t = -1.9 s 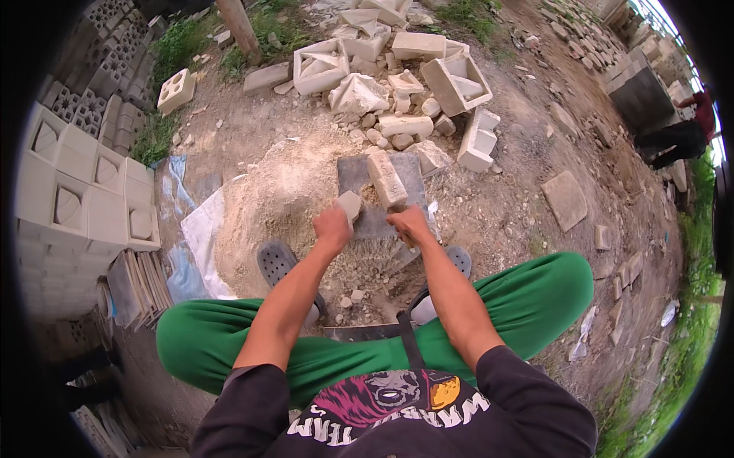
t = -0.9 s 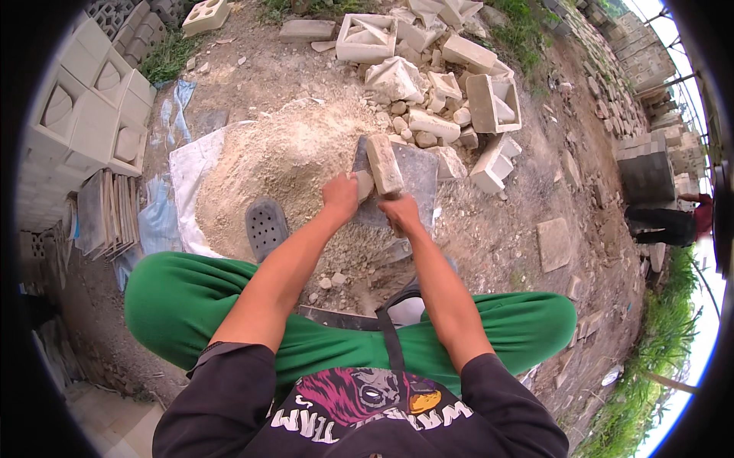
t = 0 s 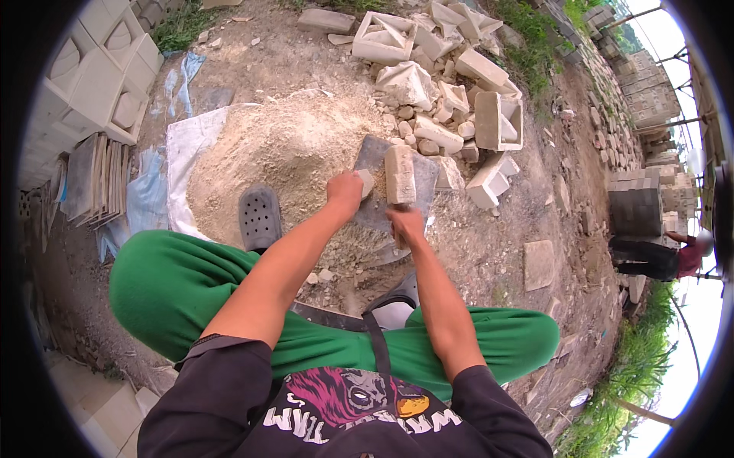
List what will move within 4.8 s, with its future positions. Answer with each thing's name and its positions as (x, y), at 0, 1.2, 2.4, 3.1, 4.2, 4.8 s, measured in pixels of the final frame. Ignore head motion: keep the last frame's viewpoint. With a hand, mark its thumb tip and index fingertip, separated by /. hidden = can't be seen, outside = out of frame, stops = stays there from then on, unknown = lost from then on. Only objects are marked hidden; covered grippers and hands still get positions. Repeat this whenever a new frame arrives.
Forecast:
wooden block-headed mallet: (400, 175) (402, 154) (411, 151) (442, 145) (415, 189) (411, 189)
pale concrete chunk: (365, 182) (352, 183) stops
left hand: (355, 182)/(351, 180) (342, 199)/(348, 173) (341, 200)/(348, 171) (345, 204)/(348, 173) (359, 159)/(359, 156) (363, 162)/(363, 157)
right hand: (390, 209)/(393, 213) (383, 194)/(386, 199) (381, 185)/(383, 186) (399, 174)/(407, 167) (392, 221)/(394, 227) (389, 219)/(393, 224)

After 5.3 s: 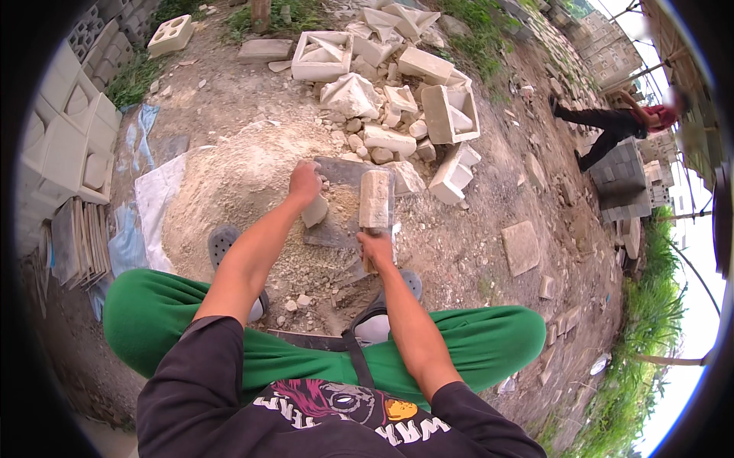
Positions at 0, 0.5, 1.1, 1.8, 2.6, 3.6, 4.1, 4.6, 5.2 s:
wooden block-headed mallet: (375, 200) (377, 202) (363, 157) (364, 164) (353, 194) (343, 193) (368, 165) (361, 170) (371, 186)
left hand: (322, 177)/(321, 170) (339, 198)/(339, 191) (317, 217)/(317, 198) (317, 212)/(320, 202) (317, 212)/(321, 205) (325, 199)/(324, 192) (318, 222)/(314, 197) (322, 225)/(316, 201) (327, 220)/(323, 202)
right hand: (358, 234)/(363, 239) (358, 235)/(363, 241) (352, 204)/(357, 211) (353, 209)/(357, 215) (348, 228)/(351, 233) (331, 232)/(335, 234) (348, 210)/(351, 215) (354, 217)/(359, 223) (363, 227)/(368, 230)

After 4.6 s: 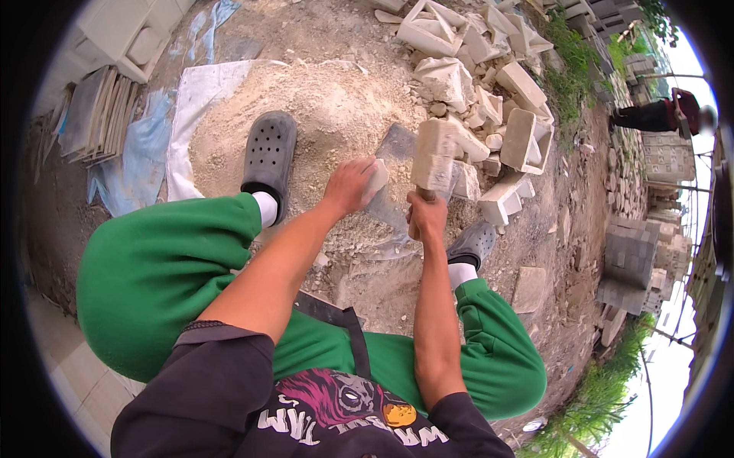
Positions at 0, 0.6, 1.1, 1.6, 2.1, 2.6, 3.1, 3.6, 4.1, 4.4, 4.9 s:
wooden block-headed mallet: (435, 156) (434, 174) (439, 188) (436, 185) (434, 184) (434, 183) (427, 174) (408, 179) (423, 174) (422, 171) (424, 163)
pale concrete chunk: (377, 176) (384, 175) hidden hidden hidden (364, 165) (371, 170) (377, 172) (387, 172) stops
left hand: (372, 192)/(376, 166) (379, 189)/(383, 169) (390, 181)/(390, 179) (382, 184)/(384, 181) (385, 185)/(385, 183) (388, 209)/(386, 201) (370, 176)/(371, 148) (374, 185)/(374, 154) (372, 186)/(378, 164) stops
right hand: (408, 198)/(410, 205) (410, 210)/(412, 215) (411, 217)/(411, 222) (407, 214)/(406, 220) (406, 213)/(406, 217) (405, 212)/(405, 214) (398, 208)/(400, 212) (389, 213)/(392, 219) (395, 200)/(395, 203) (399, 194)/(402, 197) (400, 193)/(403, 194)

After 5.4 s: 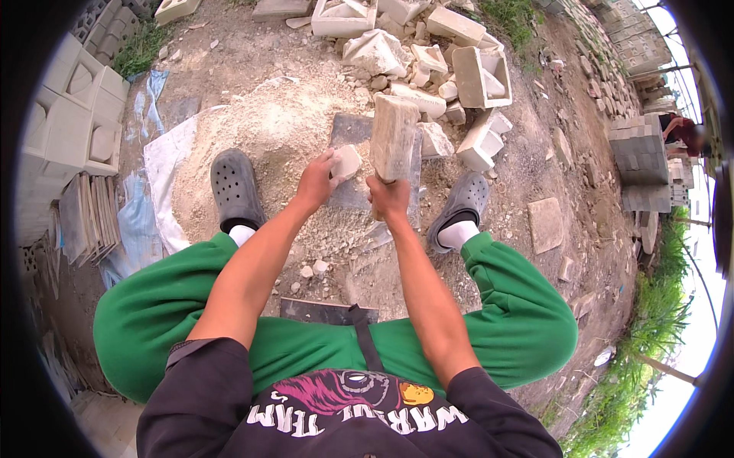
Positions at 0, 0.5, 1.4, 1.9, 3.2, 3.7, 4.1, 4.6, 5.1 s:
wooden block-headed mallet: (393, 137) (373, 137) (379, 151) (422, 78) (405, 169) (407, 173) (408, 172) (409, 173) (398, 169)
pale concrete chunk: (345, 161) (343, 163) (346, 163) (344, 161) (356, 162) (335, 173) (322, 180) hidden hidden
left hand: (340, 182)/(338, 160) (339, 180)/(339, 159) (338, 180)/(339, 157) (315, 156)/(312, 152) (358, 178)/(357, 146) (333, 185)/(344, 157) (314, 172)/(314, 164) (353, 168)/(342, 156) (359, 177)/(365, 160)
right hand: (368, 180)/(373, 186) (373, 184)/(377, 190) (366, 195)/(369, 198) (370, 143)/(381, 131) (381, 205)/(382, 210) (382, 207)/(382, 211) (382, 206)/(382, 210) (382, 207)/(383, 210) (375, 206)/(378, 211)

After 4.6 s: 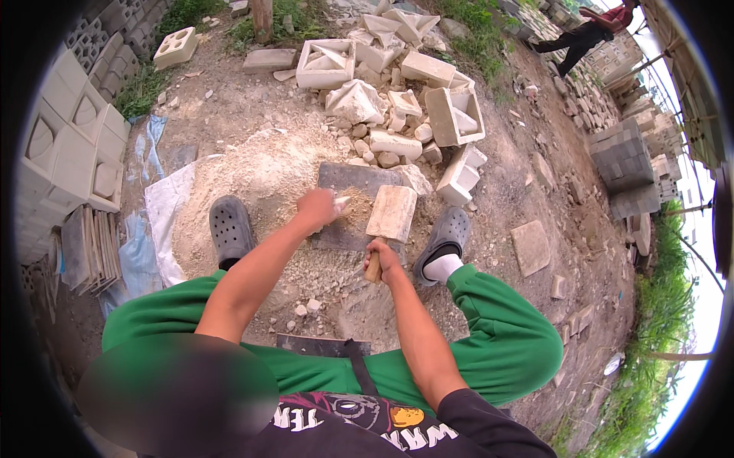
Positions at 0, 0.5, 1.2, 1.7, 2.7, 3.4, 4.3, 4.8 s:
wooden block-headed mallet: (391, 213) (381, 210) (385, 175) (395, 158) (359, 205) (366, 202) (380, 164) (364, 195)
left hand: (339, 211)/(328, 201) (346, 220)/(350, 203) (333, 217)/(333, 211) (333, 218)/(332, 214) (332, 217)/(334, 211) (333, 217)/(333, 211) (331, 220)/(331, 213) (328, 219)/(326, 213)
right hand: (369, 246)/(369, 249) (362, 246)/(365, 250) (357, 219)/(361, 216) (366, 207)/(372, 202) (354, 242)/(358, 243) (353, 239)/(357, 239) (361, 210)/(363, 214) (353, 233)/(358, 238)

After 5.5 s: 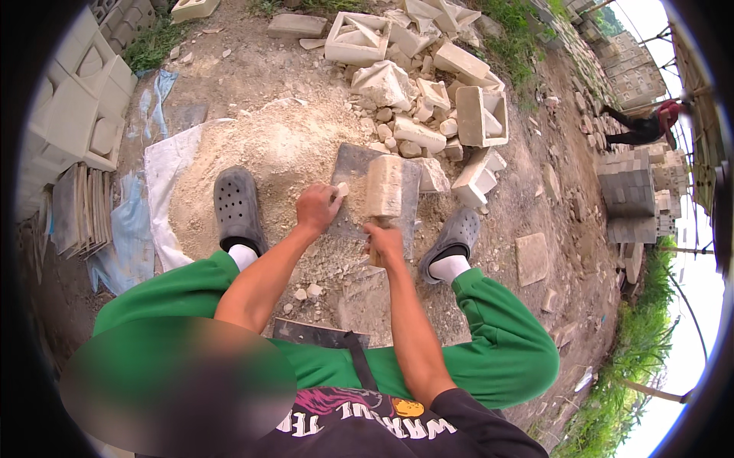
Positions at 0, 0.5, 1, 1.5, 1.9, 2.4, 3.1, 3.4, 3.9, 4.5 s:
wooden block-headed mallet: (383, 187) (403, 197) (407, 175) (392, 190) (375, 185) (422, 163) (392, 179) (414, 162) (396, 201) (380, 192)
small pale concrete fragment: (342, 190) (362, 189) (352, 189) (357, 190) (351, 184) (360, 191) stops
left hand: (340, 198)/(335, 192) (357, 196)/(355, 189) (347, 197)/(344, 191) (350, 193)/(350, 187) (351, 189)/(348, 181) (355, 190)/(349, 187) stops
right hand: (367, 226)/(370, 232) (380, 231)/(383, 235) (376, 213)/(378, 219) (370, 226)/(372, 231) (362, 227)/(366, 230) (385, 197)/(392, 193) (366, 218)/(370, 221) (382, 205)/(386, 203) (364, 228)/(365, 234) (362, 225)/(367, 230)

